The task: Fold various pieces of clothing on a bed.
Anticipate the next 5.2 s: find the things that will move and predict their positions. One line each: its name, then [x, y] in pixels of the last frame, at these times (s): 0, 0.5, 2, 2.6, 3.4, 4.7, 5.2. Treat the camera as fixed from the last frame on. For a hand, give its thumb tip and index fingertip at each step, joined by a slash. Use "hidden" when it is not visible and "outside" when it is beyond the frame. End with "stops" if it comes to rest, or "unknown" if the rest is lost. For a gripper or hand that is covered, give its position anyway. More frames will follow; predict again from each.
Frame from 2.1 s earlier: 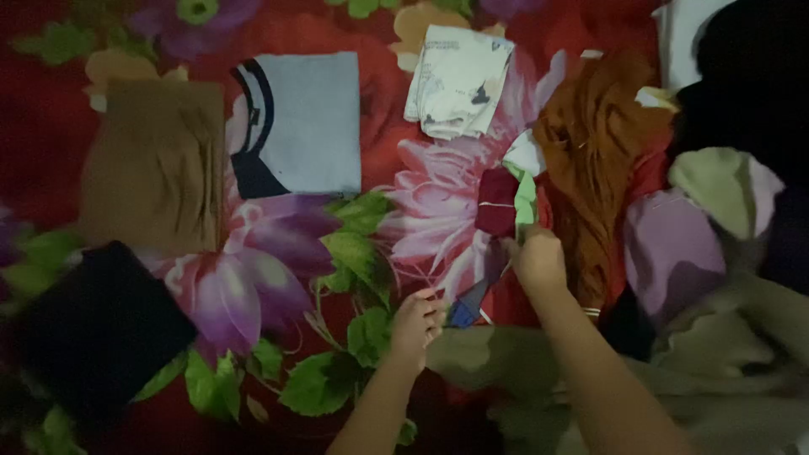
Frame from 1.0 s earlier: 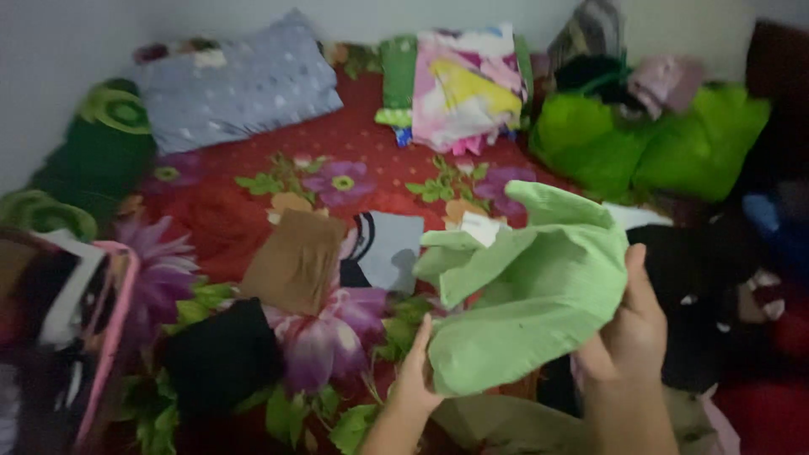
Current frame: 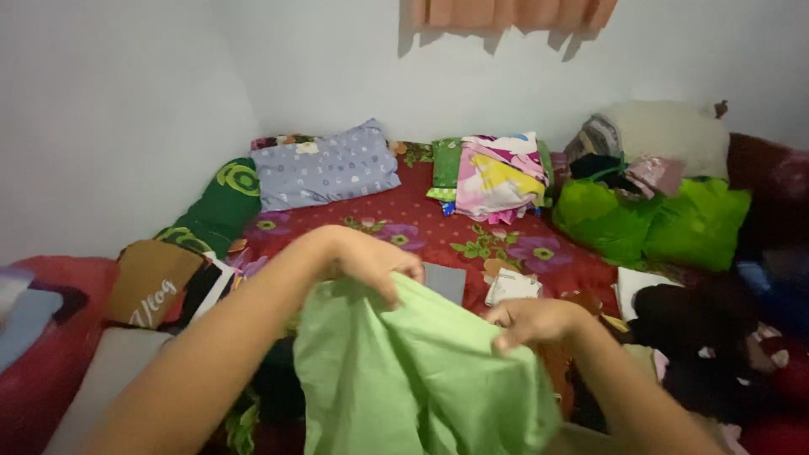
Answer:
light green shorts: [417, 373] [424, 328] [422, 303] [427, 296] [460, 333] [424, 316] [413, 376]
left hand: [389, 308]/[419, 295] [322, 317]/[319, 277] [414, 223]/[420, 208] [383, 225]/[385, 221] [448, 284]/[454, 259] [348, 340]/[355, 330] [322, 438]/[318, 433]
right hand: [501, 327]/[477, 340] [506, 284]/[515, 278] [478, 306]/[473, 291] [459, 276]/[469, 275] [458, 269]/[465, 234] [477, 341]/[475, 327] [474, 383]/[471, 371]

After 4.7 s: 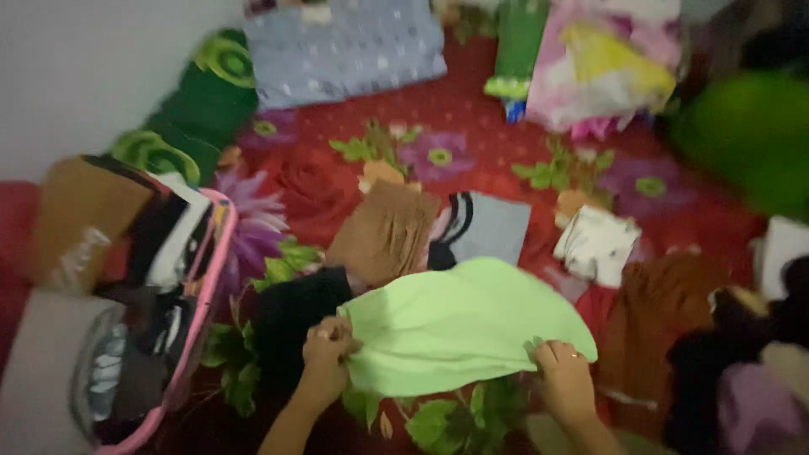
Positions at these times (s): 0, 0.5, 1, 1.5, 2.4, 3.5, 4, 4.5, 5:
light green shorts: [461, 326] [443, 371] [452, 367] [449, 367] [455, 368] [450, 382] [450, 383] [471, 378] [484, 378]
left hand: [346, 356]/[357, 344] [328, 423]/[324, 414] [376, 354]/[351, 362] [373, 371]/[354, 386] [379, 382]/[376, 378] [371, 379]/[373, 361] [366, 371]/[335, 376] [419, 367]/[410, 363] [468, 352]/[462, 329]
right hand: [538, 369]/[538, 348] [520, 387]/[518, 370] [498, 302]/[504, 308] [511, 329]/[528, 340] [420, 352]/[417, 346] [510, 346]/[500, 328] [427, 352]/[429, 330] [443, 368]/[435, 355] [521, 351]/[535, 345]

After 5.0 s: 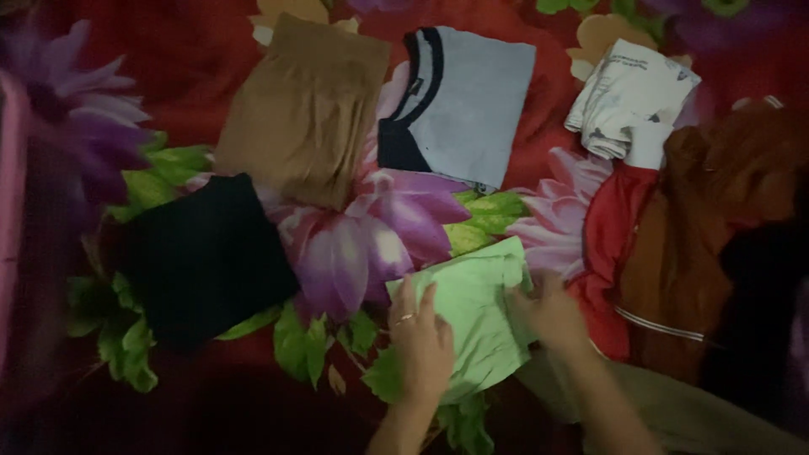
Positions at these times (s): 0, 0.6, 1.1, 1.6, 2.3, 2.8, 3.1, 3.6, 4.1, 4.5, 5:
light green shorts: [465, 318] [468, 315] [456, 290] [303, 117] [306, 140] stops
red shirt with white collar: [613, 246] [613, 246] [613, 246] [613, 246] [613, 246] [613, 246] [613, 246] [776, 384] [761, 381] [747, 416] outside
rust-brown garment with white trim: [702, 227] [702, 227] [702, 227] [702, 227] [702, 227] [759, 228] outside outside outside hidden hidden
left hand: [436, 316]/[426, 282] [466, 324]/[461, 288] [415, 293]/[404, 284] [268, 163]/[248, 162] [372, 239]/[329, 200] unknown
right hand: [514, 294]/[533, 281] [514, 291]/[544, 267] [486, 262]/[489, 236] [331, 74]/[325, 16] [465, 349]/[464, 306] [727, 321]/[744, 300] outside outside outside outside outside

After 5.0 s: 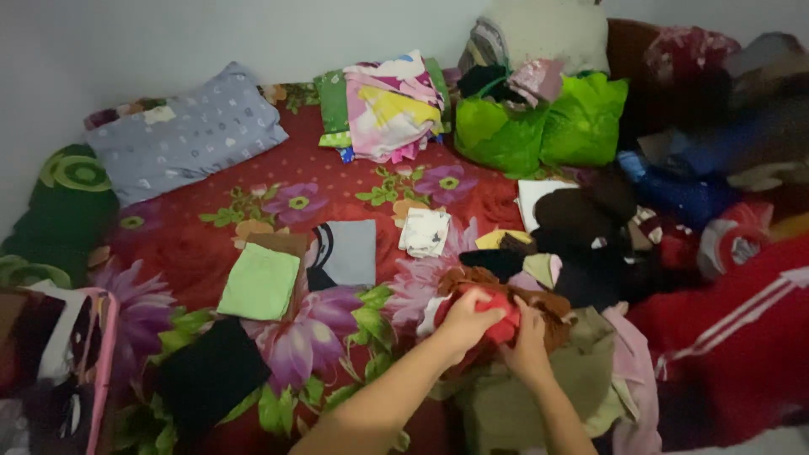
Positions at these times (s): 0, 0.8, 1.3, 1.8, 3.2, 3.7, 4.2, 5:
red shirt with white collar: [487, 318] [516, 292] [414, 264] [360, 297] [319, 370] [318, 313] [381, 259] [292, 238]
left hand: [501, 313]/[491, 306] [498, 259]/[491, 231] [237, 222]/[223, 215] [212, 288]/[188, 256] [284, 296]/[311, 298] [258, 328]/[265, 310] [187, 302]/[203, 300] outside
right hand: [504, 340]/[516, 297] [543, 329]/[548, 322] [570, 294]/[585, 278] [461, 243]/[450, 235] [292, 311]/[296, 296] [295, 218]/[293, 209] [492, 131]/[497, 125] [498, 153]/[500, 145]

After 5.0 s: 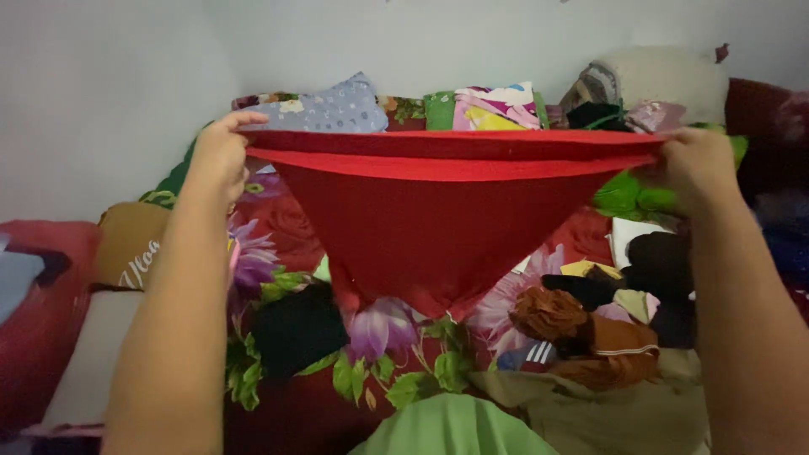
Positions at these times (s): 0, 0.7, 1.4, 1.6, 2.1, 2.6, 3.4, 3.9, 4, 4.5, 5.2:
red shirt with white collar: [436, 209] [498, 241] [426, 296] [435, 285] [439, 167] [442, 217] [441, 224] [388, 287] [392, 289] [474, 201] [403, 205]
left hand: [248, 148]/[264, 121] [398, 212]/[381, 222] [489, 171]/[452, 142] [458, 217]/[400, 188] [442, 267]/[434, 246] [432, 255]/[407, 232] [355, 217]/[356, 206] [437, 198]/[391, 144] [413, 244]/[380, 196] [353, 309]/[346, 298] [240, 172]/[214, 147]
right hand: [657, 158]/[658, 151] [637, 100]/[637, 79] [448, 190]/[442, 178] [451, 176]/[438, 160] [469, 91]/[452, 87] [473, 111]/[466, 101] [548, 128]/[553, 119] [413, 195]/[409, 183] [411, 187]/[406, 177] [560, 54]/[551, 20] [582, 161]/[584, 160]

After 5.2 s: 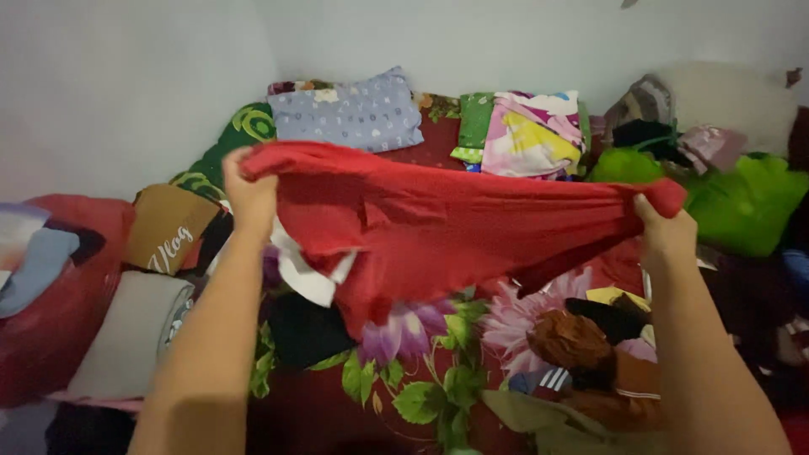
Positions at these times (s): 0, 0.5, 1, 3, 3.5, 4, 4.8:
red shirt with white collar: [436, 227] [419, 299] [423, 341] [427, 313] [424, 233] [436, 269] [434, 328]
left hand: [274, 178]/[251, 151] [319, 331]/[316, 308] [299, 419]/[312, 407] [308, 278]/[311, 294] [280, 184]/[285, 190] [297, 275]/[298, 280] [310, 387]/[308, 386]
right hand: [638, 200]/[641, 198] [561, 343]/[560, 342] [559, 386]/[557, 387] [569, 290]/[568, 298] unknown

